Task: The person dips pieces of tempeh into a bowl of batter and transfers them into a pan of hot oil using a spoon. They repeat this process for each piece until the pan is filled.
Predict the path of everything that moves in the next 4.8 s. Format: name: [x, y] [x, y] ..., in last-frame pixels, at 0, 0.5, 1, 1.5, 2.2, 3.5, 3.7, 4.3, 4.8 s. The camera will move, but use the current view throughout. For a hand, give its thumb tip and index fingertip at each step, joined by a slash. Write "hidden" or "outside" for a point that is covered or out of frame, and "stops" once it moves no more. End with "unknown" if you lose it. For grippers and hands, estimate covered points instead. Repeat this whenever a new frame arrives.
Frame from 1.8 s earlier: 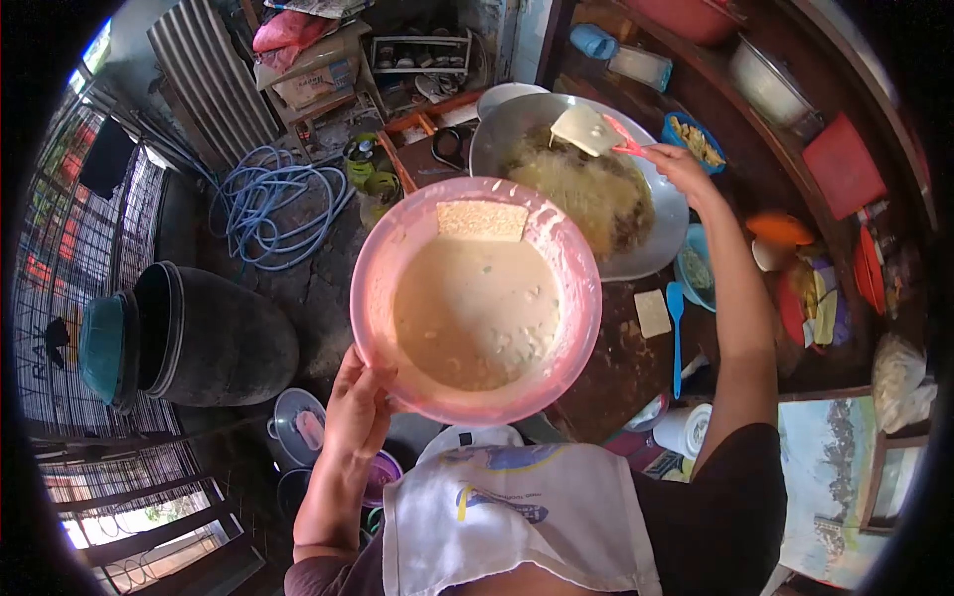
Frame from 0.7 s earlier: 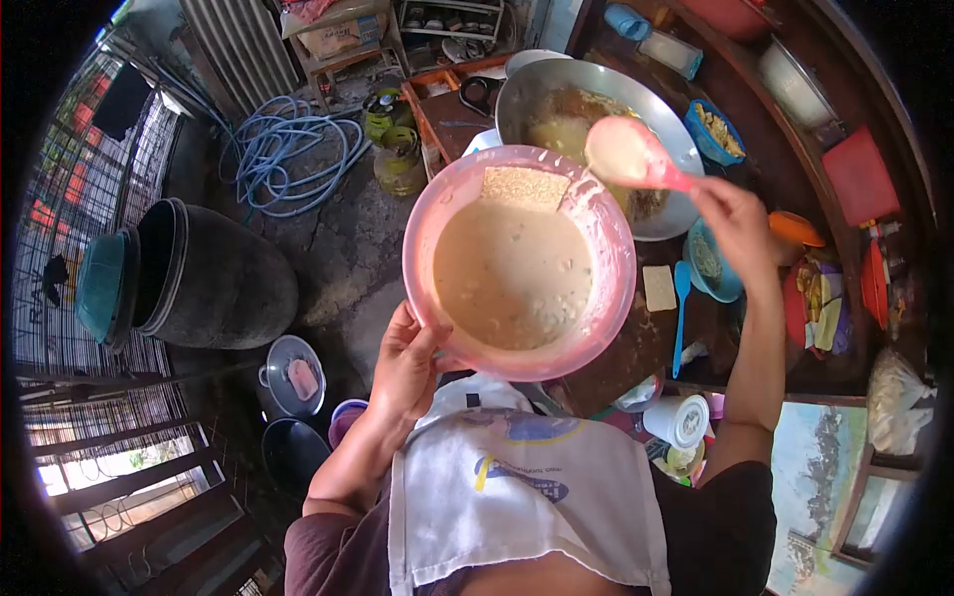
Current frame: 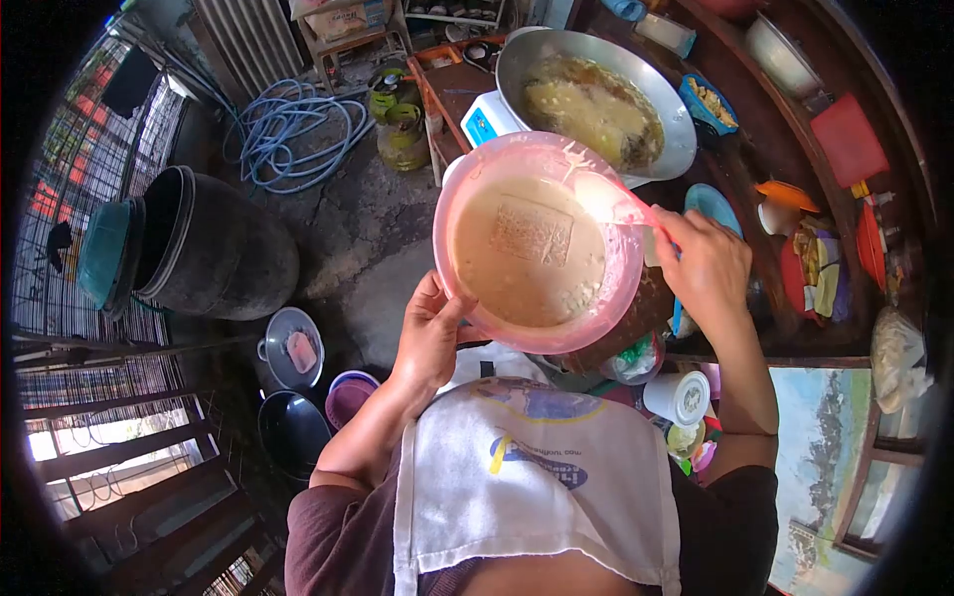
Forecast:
pink plastic batter bowl: [538, 243] [523, 255] [525, 242] [525, 234] [517, 235] [465, 108] [463, 114] [512, 135] [562, 219]
pink plastic spoon: [623, 207] [548, 252] [562, 205] [601, 234] [525, 229] [659, 80] [656, 87] [678, 73] [601, 239]
rectangular tempeh slice: [531, 231] [494, 251] [516, 201] [498, 213] [475, 230] [624, 68] [628, 82] hidden hidden
left hand: [472, 291]/[469, 282] [469, 304]/[464, 298] [467, 293]/[463, 283] [467, 290]/[462, 282] [459, 287]/[455, 282] [380, 157]/[381, 137] [382, 156]/[380, 141] [424, 176]/[426, 156] [465, 247]/[471, 226]
right hand: [664, 230]/[662, 214] [573, 260]/[569, 251] [604, 234]/[597, 214] [638, 245]/[639, 237] [552, 246]/[553, 230] [675, 88]/[676, 94] [671, 95]/[673, 95] [700, 88]/[697, 95] [705, 199]/[696, 193]

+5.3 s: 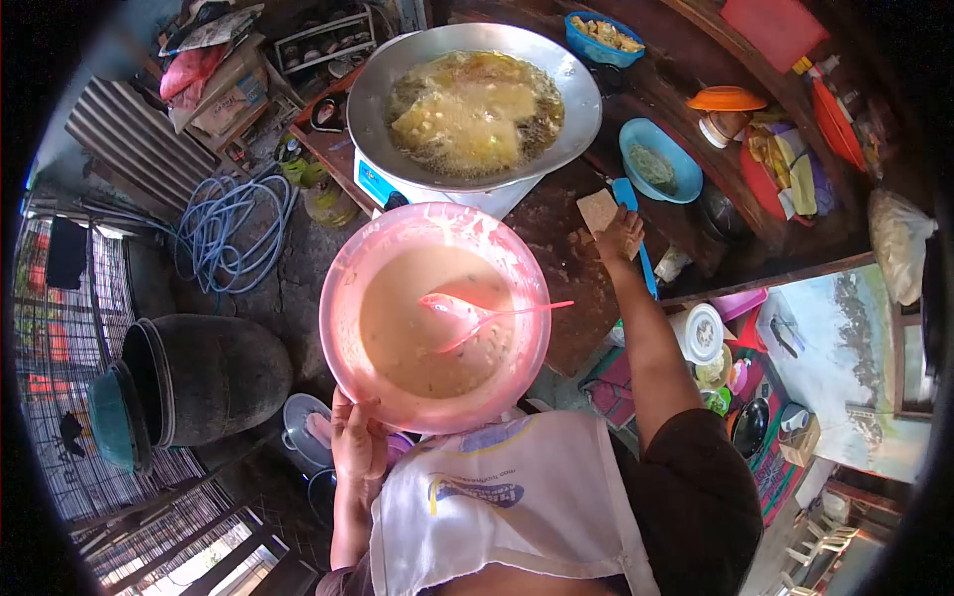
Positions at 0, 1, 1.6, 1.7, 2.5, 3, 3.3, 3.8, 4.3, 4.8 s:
pink plastic batter bowl: [435, 317] [483, 316] [455, 327] [453, 329] [445, 328] [441, 322] [452, 333] [461, 342] [460, 330] [432, 307]
pink plastic spoon: [484, 314] [533, 299] [493, 324] [489, 324] [487, 310] [470, 333] [516, 290] [485, 336] [476, 329] [507, 274]
rectangular tempeh slice: [599, 212] [480, 326] [452, 331] [450, 329] [438, 318] [426, 346] [433, 349] [443, 352] [442, 344] [442, 279]
left hand: [372, 399]/[360, 374] [436, 370]/[433, 365] [427, 382]/[422, 379] [423, 382]/[418, 377] [414, 378]/[411, 372] [405, 379]/[402, 366] [410, 384]/[406, 377] [418, 389]/[416, 381] [420, 378]/[418, 371] [369, 374]/[365, 361]
right hand: [598, 232]/[624, 208] [567, 305]/[554, 288] [515, 327]/[512, 313] [508, 327]/[503, 313] [501, 314]/[493, 303] [518, 339]/[498, 322] [552, 293]/[543, 275] [505, 336]/[502, 323] [496, 334]/[492, 319] [537, 279]/[529, 269]

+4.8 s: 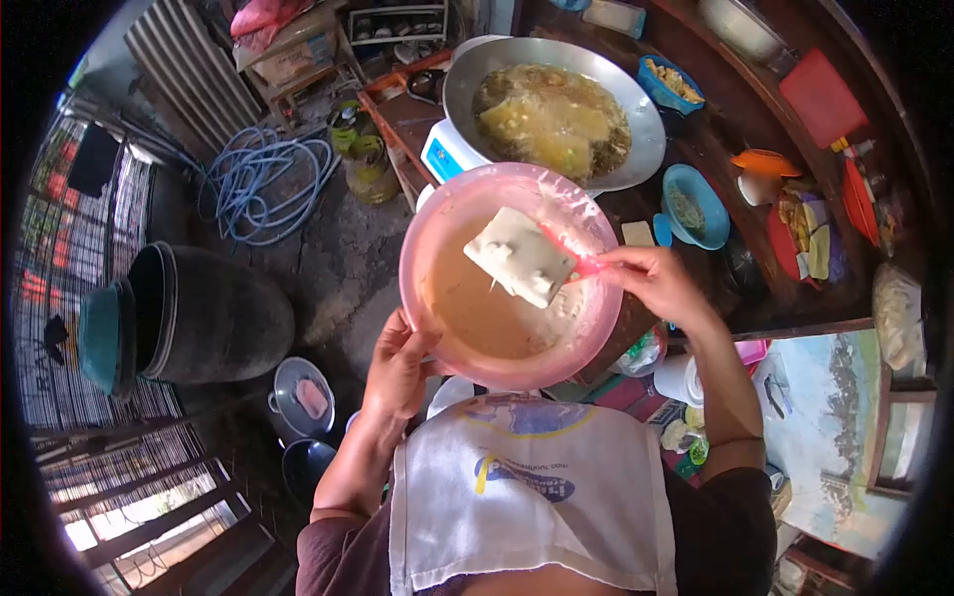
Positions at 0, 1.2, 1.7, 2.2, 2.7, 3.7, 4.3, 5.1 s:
pink plastic batter bowl: [511, 277] [475, 207] [504, 248] [536, 307] [523, 313] [533, 297] [526, 300] [519, 294]
pink plastic spoon: [581, 264] [635, 107] [663, 112] [562, 319] [558, 321] [586, 278] [552, 315] [585, 295]
rectangular tempeh slice: [520, 256] [619, 106] hidden hidden hidden hidden hidden hidden
rectangular tempeh slice: [638, 234] [638, 234] [638, 234] [638, 234] [636, 240] [529, 319] [512, 328] [508, 325]
left hand: [433, 328]/[432, 316] [384, 275]/[383, 245] [415, 312]/[412, 289] [465, 345]/[466, 332] [463, 352]/[463, 342] [474, 332]/[476, 322] [474, 335]/[475, 325] [464, 332]/[463, 328]
right hand: [607, 273]/[600, 264] [654, 115]/[653, 117] [687, 127]/[688, 127] [620, 293]/[613, 288] [634, 258]/[656, 242] [625, 291]/[619, 273] [569, 322]/[566, 313] [609, 299]/[611, 288]

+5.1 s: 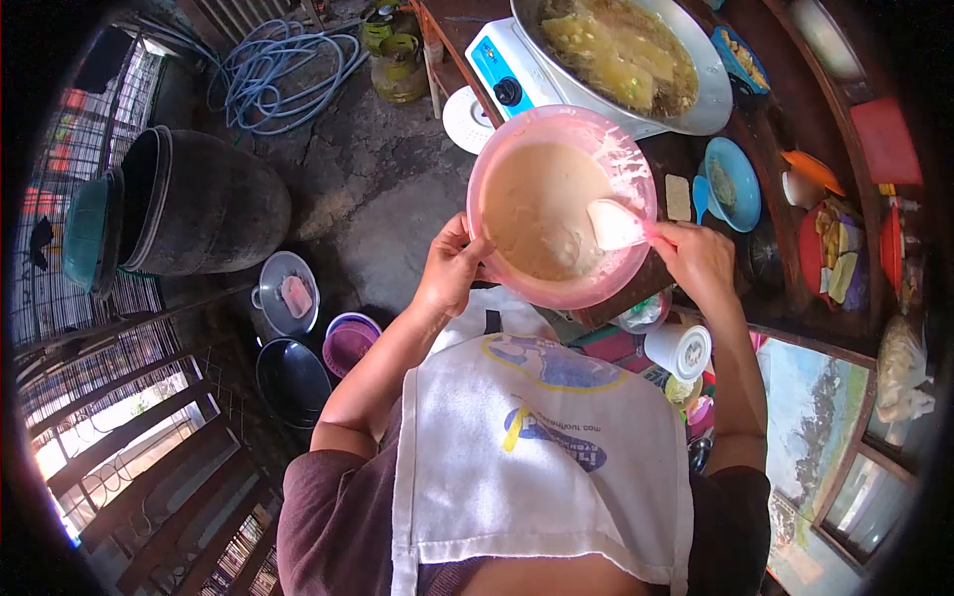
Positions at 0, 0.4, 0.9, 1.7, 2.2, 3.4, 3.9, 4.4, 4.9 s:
pink plastic batter bowl: [562, 207] [570, 215] [571, 222] [577, 177] [543, 164] [563, 211] [569, 222] [562, 220] [571, 217]
pink plastic spoon: [630, 228] [587, 238] [575, 243] [699, 163] [704, 106] [709, 85] [607, 229] [591, 229] [603, 227]
rectangular tempeh slice: [537, 240] [536, 238] [534, 242] [652, 136] [681, 99] hidden hidden hidden hidden
left hand: [491, 236]/[491, 232] [500, 241]/[500, 234] [509, 249]/[510, 239] [479, 212]/[477, 202] [444, 209]/[443, 195] [472, 249]/[468, 243] [491, 248]/[495, 237] [493, 241]/[496, 233] [503, 232]/[504, 228]
right hand: [656, 239]/[659, 229] [610, 246]/[608, 233] [594, 255]/[593, 241] [716, 183]/[705, 172] [717, 114]/[721, 116] [734, 114]/[731, 102] [659, 236]/[651, 224] [670, 199]/[693, 195] [689, 198]/[694, 192]

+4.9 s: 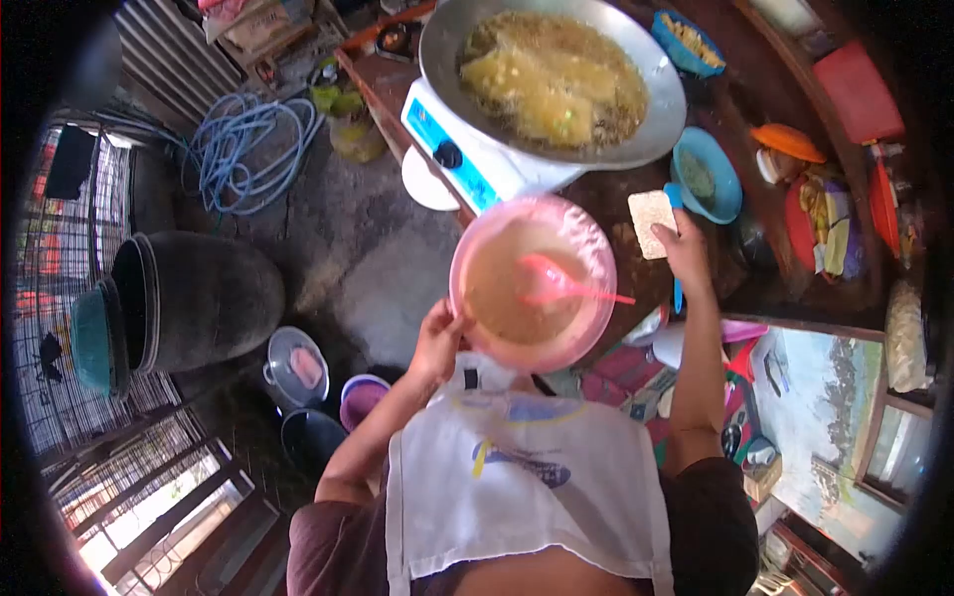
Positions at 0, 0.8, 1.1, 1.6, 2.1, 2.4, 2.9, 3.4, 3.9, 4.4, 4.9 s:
pink plastic batter bowl: [532, 283] [535, 296] [538, 304] [539, 299] [525, 314] [523, 319] [521, 315] [512, 302] [469, 207] [431, 225] [452, 266]
pink plastic spoon: [566, 286] [599, 298] [558, 327] [566, 308] [586, 327] [549, 337] [535, 330] [582, 296] [686, 128] [638, 116] [658, 106]
rectangular tempeh slice: [653, 223] [530, 326] [520, 329] [529, 324] [508, 331] [497, 335] [497, 330] [524, 287] [640, 101] [623, 125] hidden
left hand: [467, 314]/[468, 309] [476, 332]/[475, 325] [481, 336]/[481, 329] [472, 336]/[471, 331] [458, 351]/[459, 345] [460, 352]/[459, 349] [462, 349]/[464, 340] [429, 345]/[425, 337] [376, 283]/[373, 267] [348, 312]/[343, 285] [378, 334]/[374, 318]
right hand: [655, 227]/[661, 216] [627, 309]/[623, 287] [574, 338]/[570, 322] [605, 324]/[597, 303] [612, 336]/[612, 321] [580, 345]/[576, 327] [552, 343]/[555, 328] [609, 310]/[599, 294] [699, 143]/[692, 141] [669, 116]/[668, 122] [689, 126]/[689, 123]

